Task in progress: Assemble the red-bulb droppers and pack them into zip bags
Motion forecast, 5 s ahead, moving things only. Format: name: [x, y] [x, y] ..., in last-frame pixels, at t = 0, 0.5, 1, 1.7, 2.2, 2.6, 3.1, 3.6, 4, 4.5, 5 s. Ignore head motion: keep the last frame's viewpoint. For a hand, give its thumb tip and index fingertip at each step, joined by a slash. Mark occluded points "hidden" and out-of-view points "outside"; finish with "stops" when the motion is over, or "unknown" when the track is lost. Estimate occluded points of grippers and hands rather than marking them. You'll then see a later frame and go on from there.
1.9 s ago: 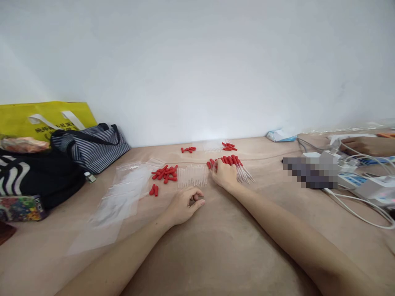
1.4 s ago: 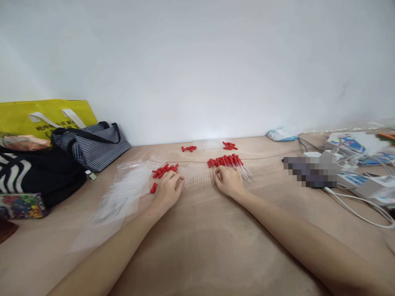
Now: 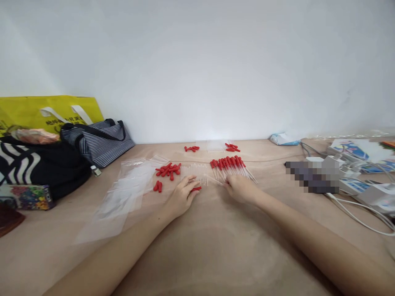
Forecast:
red rubber bulb: [196, 189] [196, 191] [199, 189] [200, 192] [202, 196] [202, 199] [203, 199] [205, 199] [205, 192] [214, 164] [210, 164]
clear glass dropper tube: [218, 183] [215, 192] [213, 190] [213, 194] [215, 195] [215, 198] [214, 198] [215, 199] [213, 194] [217, 175] [210, 176]
left hand: [196, 190]/[201, 186] [199, 192]/[202, 192] [203, 192]/[204, 191] [204, 194]/[206, 196] [207, 197]/[208, 200] [208, 200]/[208, 202] [209, 201]/[209, 202] [209, 201]/[210, 202] [206, 194]/[208, 193] [198, 193]/[196, 187] [198, 193]/[197, 193]
right hand: [225, 184]/[227, 188] [221, 194]/[224, 194] [219, 192]/[220, 194] [218, 195]/[219, 199] [220, 196]/[222, 199] [218, 198]/[220, 200] [215, 198]/[218, 203] [215, 198]/[218, 203] [217, 197]/[215, 201] [218, 175]/[217, 171] [210, 170]/[211, 171]

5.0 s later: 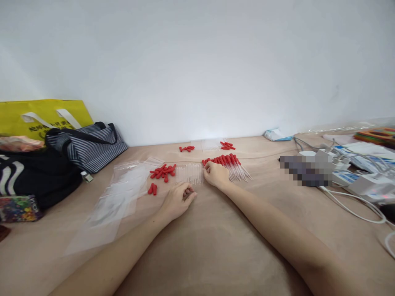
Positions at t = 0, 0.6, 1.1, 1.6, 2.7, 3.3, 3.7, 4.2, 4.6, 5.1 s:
red rubber bulb: hidden hidden [167, 171] [169, 169] [189, 194] [195, 191] [197, 197] [198, 202] [198, 202] [204, 175]
clear glass dropper tube: [201, 174] [202, 176] [215, 190] [214, 193] [211, 191] [208, 190] [208, 195] [209, 199] [209, 200] [213, 182]
left hand: [194, 194]/[193, 195] [194, 193]/[194, 194] [171, 172]/[172, 170] [170, 170]/[171, 170] [194, 195]/[195, 194] [199, 193]/[202, 192] [202, 197]/[205, 199] [205, 202]/[206, 205] [205, 202]/[207, 205] [194, 190]/[189, 178]
right hand: [205, 170]/[206, 170] [207, 174]/[208, 176] [223, 195]/[226, 196] [217, 194]/[222, 195] [216, 194]/[216, 197] [213, 194]/[209, 194] [213, 196]/[209, 198] [213, 200]/[209, 203] [210, 201]/[207, 203] [218, 188]/[212, 183]

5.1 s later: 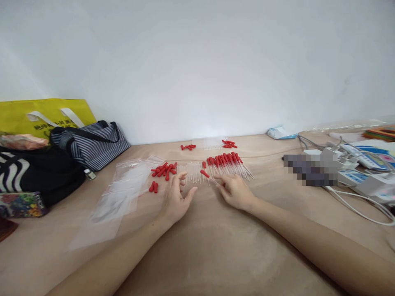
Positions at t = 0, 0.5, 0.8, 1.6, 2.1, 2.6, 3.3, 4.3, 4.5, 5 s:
red rubber bulb: [204, 173] [207, 165] [207, 163] hidden hidden hidden hidden hidden hidden hidden
red rubber bulb: hidden [167, 177] [167, 177] [185, 181] [196, 198] [195, 193] [196, 195] [197, 199] [197, 200] [195, 195]
clear glass dropper tube: hidden hidden [202, 175] [213, 176] [220, 190] [210, 189] [208, 194] [208, 198] [208, 199] [206, 194]
left hand: [194, 189]/[189, 177] [196, 195]/[196, 196] [189, 187]/[187, 187] [183, 184]/[179, 185] [199, 202]/[198, 195] [198, 195]/[199, 193] [201, 196]/[204, 200] [204, 201]/[204, 205] [205, 202]/[204, 207] [199, 195]/[204, 197]
right hand: [219, 186]/[213, 182] [209, 171]/[208, 171] [205, 171]/[207, 173] [215, 178]/[218, 180] [226, 195]/[229, 189] [214, 189]/[216, 191] [212, 195]/[214, 201] [210, 199]/[213, 202] [209, 200]/[212, 203] [210, 199]/[211, 197]

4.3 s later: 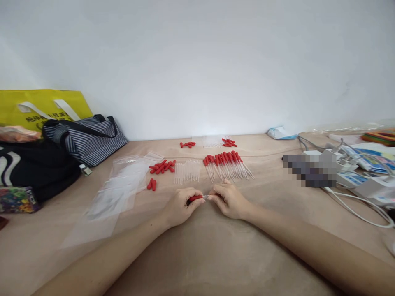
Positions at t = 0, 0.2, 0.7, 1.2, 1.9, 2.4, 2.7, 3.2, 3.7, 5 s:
red rubber bulb: [196, 198] [197, 199] [194, 194] [209, 162] [209, 162] hidden hidden hidden hidden hidden
clear glass dropper tube: [208, 197] [208, 198] [206, 193] [216, 171] [212, 173] hidden hidden hidden hidden hidden
red rubber bulb: hidden hidden [154, 185] [154, 185] [154, 185] [157, 183] [166, 177] [169, 176] [199, 193] [200, 194]
clear glass dropper tube: hidden hidden hidden hidden hidden [197, 172] [198, 173] [219, 180] [220, 186] [212, 194]
left hand: [203, 200]/[203, 204] [204, 201]/[203, 205] [199, 193]/[204, 196] [197, 195]/[196, 189] [187, 190]/[186, 190] [158, 186]/[161, 184] [167, 179]/[169, 176] [173, 178]/[174, 177] [200, 195]/[203, 195] [204, 195]/[207, 198]
right hand: [210, 198]/[213, 201] [208, 199]/[212, 202] [209, 198]/[210, 196] [220, 176]/[218, 173] [207, 169]/[207, 170] [199, 170]/[201, 167] [201, 167]/[203, 166] [227, 188]/[217, 180] [227, 190]/[221, 188] [218, 196]/[214, 196]

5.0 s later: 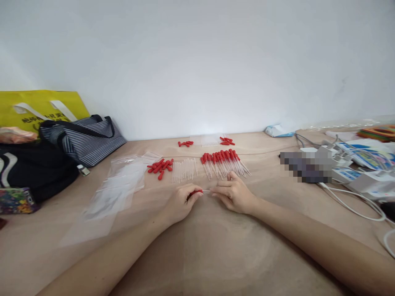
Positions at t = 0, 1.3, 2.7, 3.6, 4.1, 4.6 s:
red rubber bulb: [196, 192] [207, 161] hidden hidden hidden hidden
clear glass dropper tube: [209, 192] [215, 170] hidden hidden hidden hidden
red rubber bulb: [160, 176] [160, 176] [160, 171] [194, 185] stops
clear glass dropper tube: hidden [195, 168] [192, 170] [210, 181] [206, 183] [205, 187]
left hand: [201, 193]/[203, 196] [196, 191]/[196, 186] [164, 172]/[164, 171] [197, 187]/[201, 184] [197, 187]/[202, 183] [197, 188]/[200, 190]
right hand: [215, 194]/[210, 194] [220, 176]/[217, 174] [197, 168]/[198, 165] [220, 184]/[212, 182] [217, 188]/[209, 185] [214, 192]/[205, 189]

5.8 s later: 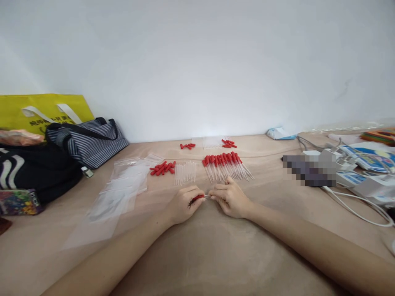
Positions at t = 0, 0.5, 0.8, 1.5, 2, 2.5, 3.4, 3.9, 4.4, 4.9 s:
red rubber bulb: [197, 198] [207, 172] [221, 159] [214, 161] hidden hidden hidden hidden hidden hidden
clear glass dropper tube: [209, 196] [217, 179] [225, 169] [218, 171] hidden hidden hidden hidden hidden hidden
red rubber bulb: hidden hidden hidden hidden [156, 167] [156, 164] [195, 189] [195, 188] [196, 195] [197, 200]
clear glass dropper tube: hidden hidden hidden [194, 172] [192, 171] [192, 171] [208, 188] [207, 188] [209, 194] [208, 197]
left hand: [204, 198]/[206, 201] [197, 190]/[195, 177] [198, 194]/[198, 191] [199, 195]/[200, 194] [195, 186]/[194, 191] [163, 162]/[161, 166] [195, 191]/[198, 188] [197, 189]/[201, 190] [200, 195]/[202, 200] [203, 200]/[202, 204]
right hand: [213, 196]/[208, 198] [222, 183]/[217, 184] [224, 165]/[221, 161] [212, 167]/[211, 168] [193, 173]/[197, 164] [194, 174]/[195, 169] [220, 191]/[213, 190] [215, 192]/[211, 193] [214, 196]/[214, 199] [213, 198]/[211, 202]

